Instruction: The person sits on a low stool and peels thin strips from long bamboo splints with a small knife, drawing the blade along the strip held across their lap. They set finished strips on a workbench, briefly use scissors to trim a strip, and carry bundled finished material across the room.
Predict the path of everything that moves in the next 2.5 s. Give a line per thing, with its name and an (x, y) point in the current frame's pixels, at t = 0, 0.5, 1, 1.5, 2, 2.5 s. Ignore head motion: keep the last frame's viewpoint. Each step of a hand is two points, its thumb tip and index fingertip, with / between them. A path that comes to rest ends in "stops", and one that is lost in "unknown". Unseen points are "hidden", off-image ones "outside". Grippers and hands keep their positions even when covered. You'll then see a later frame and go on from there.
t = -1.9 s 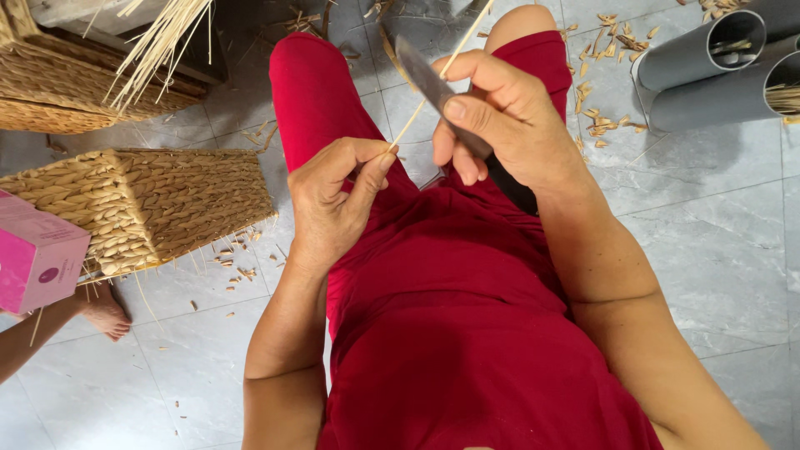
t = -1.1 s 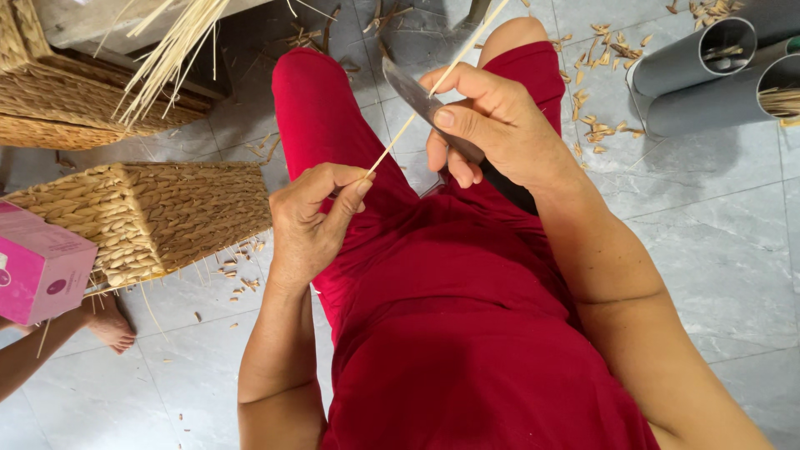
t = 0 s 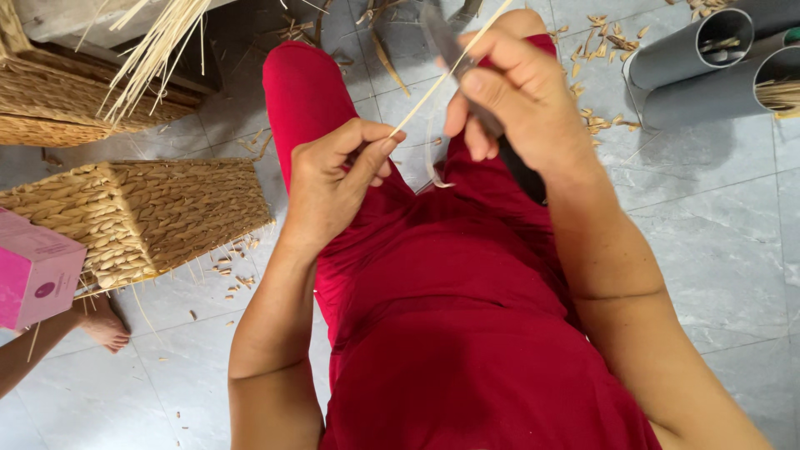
small knife with black and red handle: (485, 115) (464, 130) (543, 86) (526, 88) (477, 116) (572, 90)
long thin bamboo strip: (448, 72) (436, 76) (415, 102) (432, 94) (410, 99) (416, 87)
left hand: (391, 139)/(398, 137) (392, 142)/(397, 126) (343, 161)/(352, 157) (405, 126)/(412, 127) (383, 138)/(380, 131) (358, 155)/(364, 150)
right hand: (471, 73)/(453, 64) (448, 94)/(429, 81) (535, 15)/(518, 5) (524, 24)/(509, 18) (455, 70)/(439, 52) (574, 4)/outside

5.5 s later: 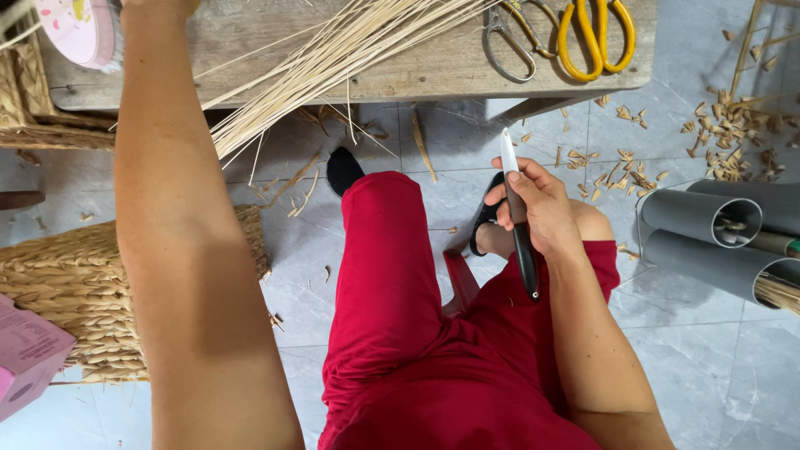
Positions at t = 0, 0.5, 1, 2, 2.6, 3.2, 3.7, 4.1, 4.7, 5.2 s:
small knife with black and red handle: (518, 212) (513, 211) (512, 207) (470, 337) (699, 301) (482, 336) (602, 301) (525, 309) (471, 300) (516, 191)
long thin bamboo strip: hidden hidden hidden (439, 253) (479, 290) (489, 257) (473, 300) (476, 297) (494, 215) (331, 153)
right hand: (513, 171)/(495, 164) (508, 171)/(493, 162) (512, 164)/(503, 148) (454, 302)/(436, 279) (760, 279)/(753, 257) (478, 312)/(462, 276) (614, 266)/(601, 258) (520, 291)/(511, 279) (460, 277)/(445, 257) (527, 145)/(512, 123)

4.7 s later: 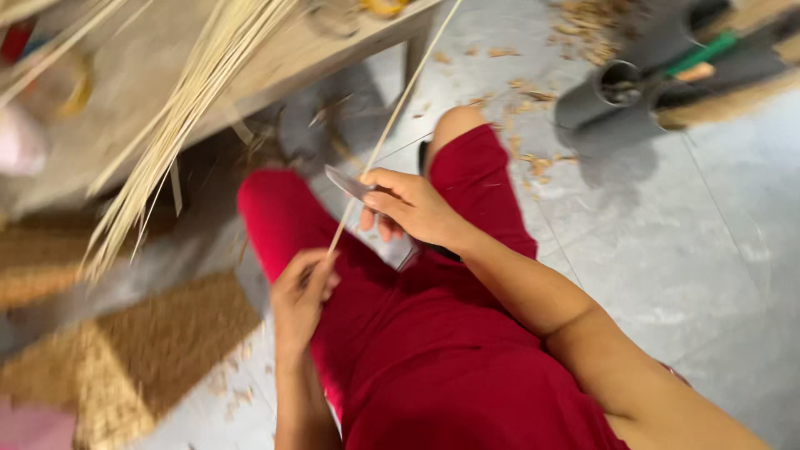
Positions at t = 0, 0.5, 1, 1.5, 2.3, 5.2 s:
small knife with black and red handle: (390, 210) (387, 109) outside outside stops
long thin bamboo strip: (381, 140) (211, 133) (228, 101) (265, 72) (351, 104) outside
left hand: (327, 264)/(332, 257) (242, 271)/(246, 263) (237, 242)/(240, 237) (270, 222)/(273, 218) (301, 181)/(307, 180) (411, 46)/(424, 73)
right hand: (372, 196)/(355, 187) (369, 69)/(352, 61) outside outside (348, 105)/(334, 114) unknown

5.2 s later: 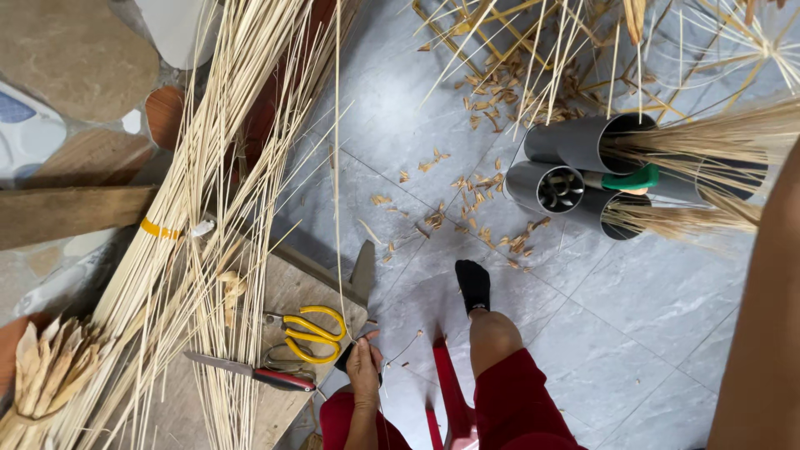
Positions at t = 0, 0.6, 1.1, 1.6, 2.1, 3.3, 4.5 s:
long thin bamboo strip: (338, 212) (346, 245) (584, 52) (571, 118) (640, 189) hidden hidden
left hand: (359, 321)/(380, 317) (399, 317)/(430, 306) outside outside outside outside outside

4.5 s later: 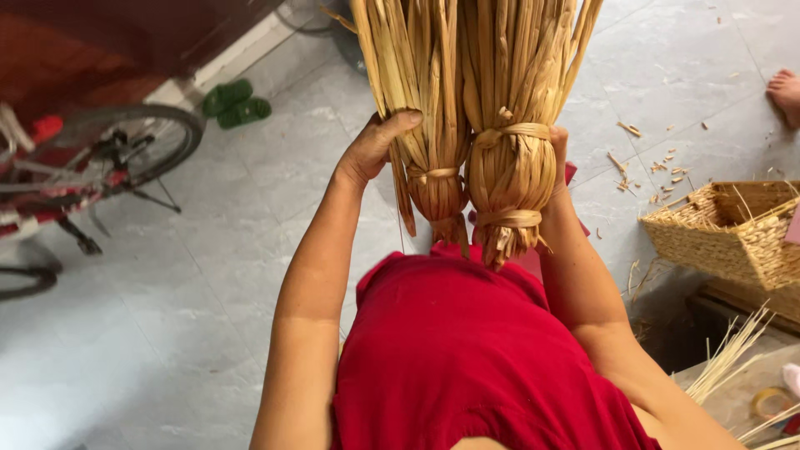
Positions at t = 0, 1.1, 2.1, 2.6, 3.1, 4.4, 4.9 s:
large tied bundle of dried stalks: (519, 100) outside outside outside hidden hidden outside
small tied bundle of dried stalks: (419, 100) outside outside outside outside hidden hidden
left hand: (415, 115)/(425, 107) outside outside outside outside outside outside
right hand: (548, 125)/(499, 118) outside outside outside outside unknown

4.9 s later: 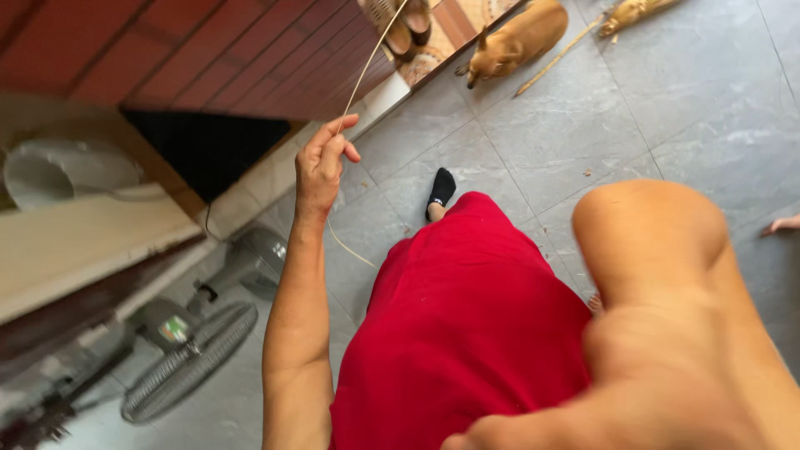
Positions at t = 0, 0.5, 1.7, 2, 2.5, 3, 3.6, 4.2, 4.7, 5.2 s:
long thin bamboo strip: (366, 69) (242, 268) outside outside outside outside outside outside outside outside
left hand: (340, 136)/(354, 115) (247, 324)/(248, 308) outside outside outside outside outside outside outside outside

